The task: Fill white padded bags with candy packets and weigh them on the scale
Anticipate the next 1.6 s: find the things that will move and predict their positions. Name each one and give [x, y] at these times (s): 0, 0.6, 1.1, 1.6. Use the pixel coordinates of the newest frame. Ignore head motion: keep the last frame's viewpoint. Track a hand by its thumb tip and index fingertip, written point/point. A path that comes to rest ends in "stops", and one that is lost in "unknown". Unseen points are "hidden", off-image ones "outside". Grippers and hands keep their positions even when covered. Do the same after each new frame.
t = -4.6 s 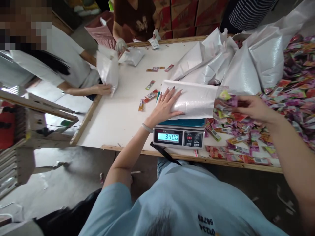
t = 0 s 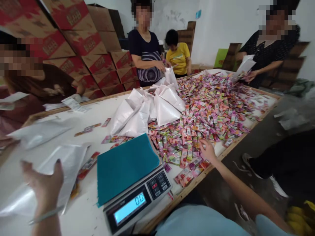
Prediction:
white padded bag: [49, 178] [57, 158] stops
white padded bag: [173, 98] [172, 98] [146, 118] [142, 158]
left hand: [59, 160]/[20, 151] [77, 177]/[43, 167] [131, 164]/[102, 154] [104, 171]/[100, 160]
right hand: [200, 142]/[197, 142] [169, 95]/[169, 95] [141, 83]/[146, 87] [166, 125]/[169, 123]

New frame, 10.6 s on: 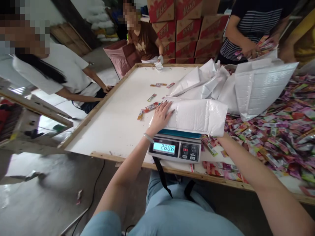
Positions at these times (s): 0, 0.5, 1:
white padded bag: [195, 117] [185, 113] [174, 110]
left hand: [172, 111]/[172, 103] [167, 108]/[165, 97] unknown

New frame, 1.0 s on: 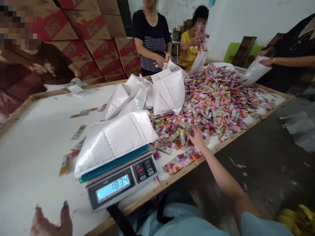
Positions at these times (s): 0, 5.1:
white padded bag: [116, 141] [141, 133]

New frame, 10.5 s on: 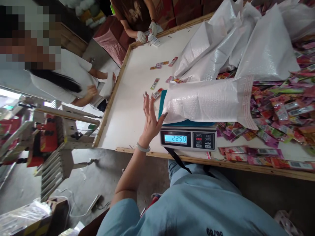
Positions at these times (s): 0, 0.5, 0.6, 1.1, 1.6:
white padded bag: [207, 102] [196, 92] [173, 77] [120, 87] [132, 103]
white padded bag: [214, 60] [214, 60] [214, 60] [197, 56] [191, 95]
left hand: [164, 115]/[152, 98] [190, 104]/[198, 99] [156, 92]/[157, 95] [124, 103]/[121, 97] [169, 112]/[160, 92]

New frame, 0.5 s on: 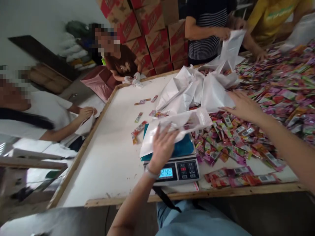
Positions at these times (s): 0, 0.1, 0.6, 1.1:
white padded bag: [173, 130] [154, 120] [106, 128] [117, 144]
white padded bag: [181, 101] [181, 101] [172, 102] [167, 134]
left hand: [170, 139]/[176, 135] [140, 133]/[141, 135] [108, 143]/[106, 136] [153, 148]/[144, 131]
right hand: [220, 107]/[224, 92] [212, 93]/[216, 82] [169, 91]/[170, 92] [184, 135]/[187, 138]

